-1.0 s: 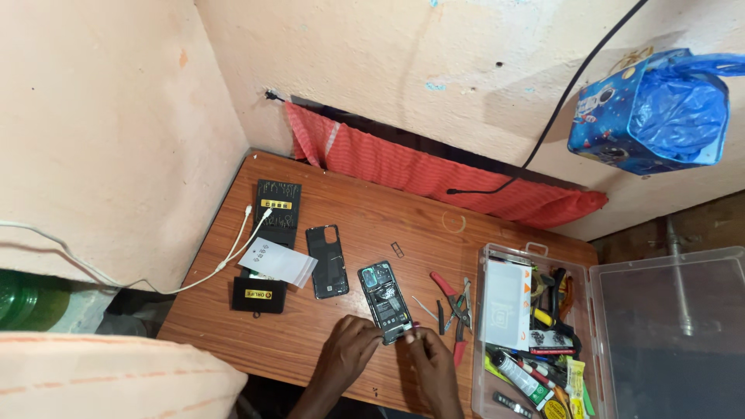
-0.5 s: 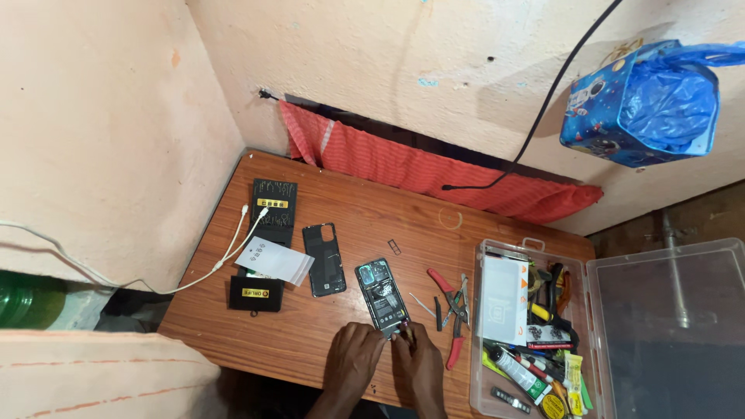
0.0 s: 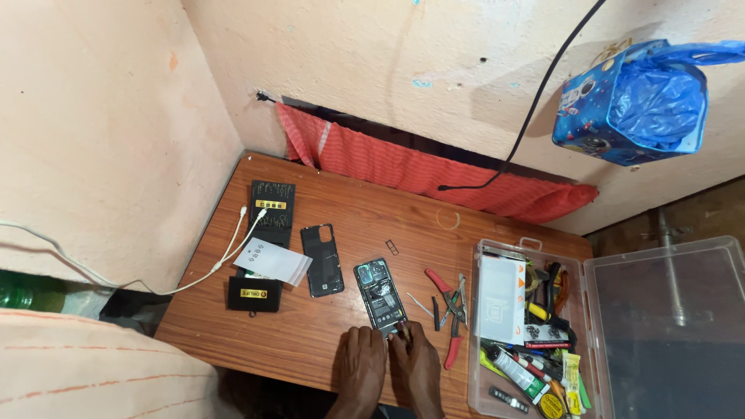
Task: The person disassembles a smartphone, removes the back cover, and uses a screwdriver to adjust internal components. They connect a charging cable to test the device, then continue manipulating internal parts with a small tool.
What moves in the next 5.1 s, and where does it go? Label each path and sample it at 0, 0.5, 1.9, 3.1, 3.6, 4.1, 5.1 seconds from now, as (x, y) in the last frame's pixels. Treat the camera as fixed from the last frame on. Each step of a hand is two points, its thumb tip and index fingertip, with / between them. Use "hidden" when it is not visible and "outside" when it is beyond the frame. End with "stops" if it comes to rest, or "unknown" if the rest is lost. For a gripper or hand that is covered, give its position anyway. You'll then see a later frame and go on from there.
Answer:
left hand: (385, 341)/(378, 344) (377, 340)/(372, 338) (383, 341)/(379, 339) (381, 345)/(377, 335) (381, 346)/(376, 336) (380, 346)/(377, 336) (378, 346)/(379, 327)
right hand: (394, 335)/(404, 331) (394, 335)/(405, 333) (395, 335)/(405, 332) (405, 340)/(425, 328) (403, 339)/(421, 330) (403, 339)/(412, 330) (390, 342)/(398, 331)

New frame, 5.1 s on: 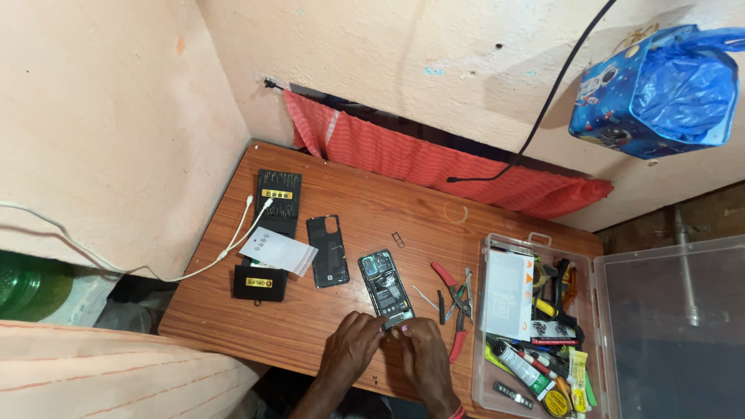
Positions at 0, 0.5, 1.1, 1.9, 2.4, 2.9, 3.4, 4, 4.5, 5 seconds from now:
small thin screwdriver: (398, 328) (396, 328) (394, 326) (398, 320) (341, 302) hidden hidden hidden hidden (411, 253)
left hand: (382, 338)/(383, 319) (381, 339)/(382, 317) (379, 340)/(382, 319) (382, 335)/(384, 318) (333, 317)/(328, 304) (330, 313)/(328, 304) (363, 311)/(356, 294) (379, 312)/(367, 294) (378, 311)/(366, 294) (385, 310)/(371, 284)
right hand: (394, 334)/(403, 323) (396, 334)/(401, 325) (395, 330)/(404, 319) (398, 328)/(404, 316) (347, 298)/(347, 295) (332, 294)/(337, 293) (387, 274)/(392, 271) (380, 275)/(385, 270) (385, 275)/(386, 271) (409, 261)/(415, 241)

